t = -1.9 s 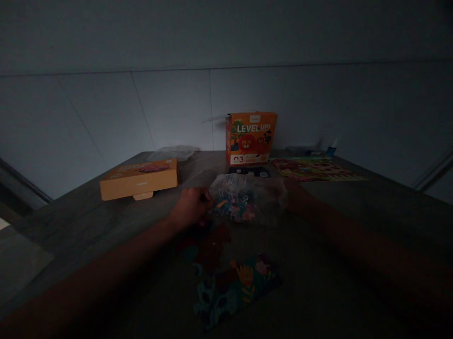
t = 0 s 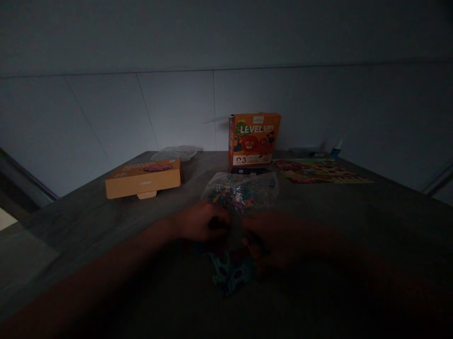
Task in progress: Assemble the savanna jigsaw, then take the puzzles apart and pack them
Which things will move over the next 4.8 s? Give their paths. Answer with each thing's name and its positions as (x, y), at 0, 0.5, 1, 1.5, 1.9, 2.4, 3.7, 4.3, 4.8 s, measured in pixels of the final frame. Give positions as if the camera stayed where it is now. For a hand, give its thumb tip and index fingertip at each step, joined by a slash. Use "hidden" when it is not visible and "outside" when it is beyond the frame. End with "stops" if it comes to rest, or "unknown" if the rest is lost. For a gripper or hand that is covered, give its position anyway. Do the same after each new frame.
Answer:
teal and red jigsaw pieces: (230, 259) (233, 231) (233, 225) (232, 214) (238, 220) (234, 224) (236, 235) (236, 238) (236, 217)
left hand: (225, 234)/(229, 234) (229, 240)/(229, 240) (239, 235)/(238, 229) (238, 223)/(240, 220) (237, 229)/(240, 230) (214, 206)/(209, 216) (224, 249)/(222, 224) (225, 254)/(230, 224) (226, 218)/(230, 218)
right hand: (259, 277)/(252, 247) (244, 244)/(245, 234) (242, 231)/(242, 225) (234, 220)/(241, 207) (230, 237)/(244, 225) (236, 234)/(240, 225) (237, 247)/(235, 231) (237, 266)/(230, 238) (239, 230)/(237, 218)

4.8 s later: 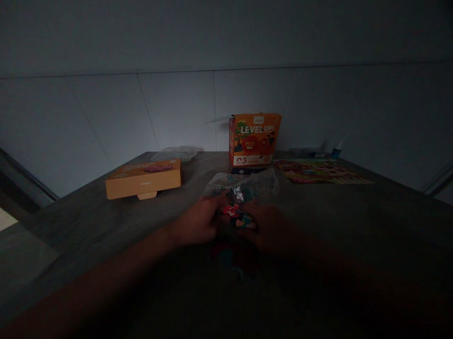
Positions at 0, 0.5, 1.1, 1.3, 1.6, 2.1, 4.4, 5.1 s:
teal and red jigsaw pieces: (237, 218) (235, 206) (239, 216) (241, 219) (246, 236) (248, 236) (253, 264) (240, 232)
left hand: (227, 219)/(231, 219) (220, 199)/(219, 206) (225, 204)/(225, 213) (229, 214)/(230, 223) (230, 255)/(239, 234) (221, 265)/(236, 242) (223, 249)/(232, 243) (227, 232)/(238, 222)
right hand: (240, 231)/(237, 219) (240, 221)/(238, 209) (236, 229)/(239, 220) (237, 228)/(235, 209) (246, 248)/(242, 240) (241, 251)/(245, 242) (261, 294)/(252, 258) (242, 264)/(242, 238)

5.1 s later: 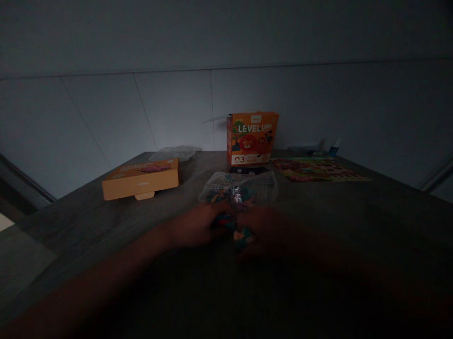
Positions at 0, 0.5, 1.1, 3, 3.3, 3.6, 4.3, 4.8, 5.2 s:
clear bag of puzzle pieces: (238, 189) (238, 189) (238, 189) (247, 213) (245, 212) (247, 214) (222, 244) (217, 191) (235, 194)
teal and red jigsaw pieces: (238, 231) (235, 220) (233, 221) hidden hidden hidden hidden hidden hidden
left hand: (225, 231)/(235, 220) (223, 230)/(237, 221) (218, 222)/(234, 216) (222, 198)/(222, 190) (220, 202)/(220, 189) (220, 205)/(222, 190) (227, 213)/(230, 192) (193, 176)/(189, 180) (216, 191)/(210, 190)
right hand: (240, 262)/(239, 236) (239, 233)/(236, 227) (233, 230)/(225, 214) unknown

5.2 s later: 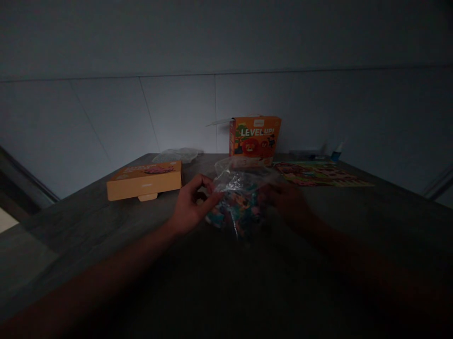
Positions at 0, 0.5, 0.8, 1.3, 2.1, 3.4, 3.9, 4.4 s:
clear bag of puzzle pieces: (239, 198) (256, 198) (253, 198) (246, 201) (213, 176) (190, 167) stops
left hand: (219, 194)/(214, 192) (226, 203)/(230, 188) (219, 194)/(218, 196) (220, 203)/(225, 186) (194, 175)/(193, 184) (193, 187)/(191, 182) unknown
right hand: (260, 184)/(262, 198) (280, 176)/(270, 178) (294, 166)/(288, 182) (262, 181)/(264, 192) (264, 187)/(262, 199) unknown

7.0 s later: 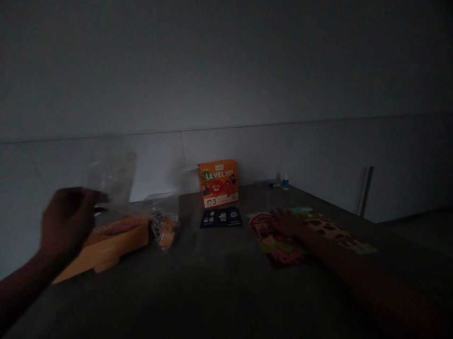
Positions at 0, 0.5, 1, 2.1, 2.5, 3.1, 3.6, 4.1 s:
empty clear plastic bag: hidden (176, 225) (167, 220) (166, 221) (168, 219) (183, 227) (201, 219) (222, 212)
assembled farm jigsaw: (306, 234) (299, 279) (268, 270) (268, 270) (268, 270) (268, 270) (251, 310) (236, 301)
dark blue card: (222, 218) (222, 218) (215, 219) (204, 199) (206, 199) stops
red and mint corner jigsaw piece: hidden hidden hidden hidden hidden hidden (210, 251) (201, 252)
right hand: (265, 225)/(264, 218) (242, 242)/(242, 230) (220, 208)/(221, 204) (206, 191)/(208, 188) unknown

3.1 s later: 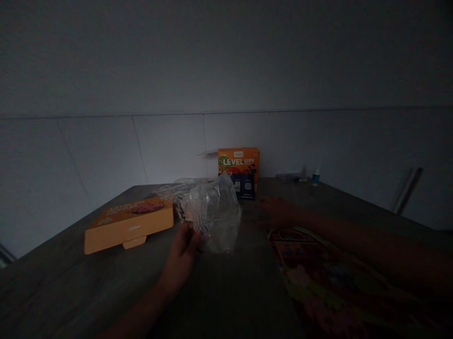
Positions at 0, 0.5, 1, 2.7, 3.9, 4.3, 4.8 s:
empty clear plastic bag: (215, 213) (228, 206) (250, 201) stops
assembled farm jigsaw: (340, 282) (317, 322) (292, 306) (283, 314) (281, 310) stops
red and mint corner jigsaw piece: hidden (239, 241) (228, 241) (217, 233) (215, 231) (216, 236) (218, 240)
left hand: (201, 230)/(199, 234) (215, 220)/(215, 219) (219, 237)/(221, 234) (222, 232)/(219, 231) (220, 232)/(217, 232) (215, 234)/(217, 230) (226, 245)/(228, 239)

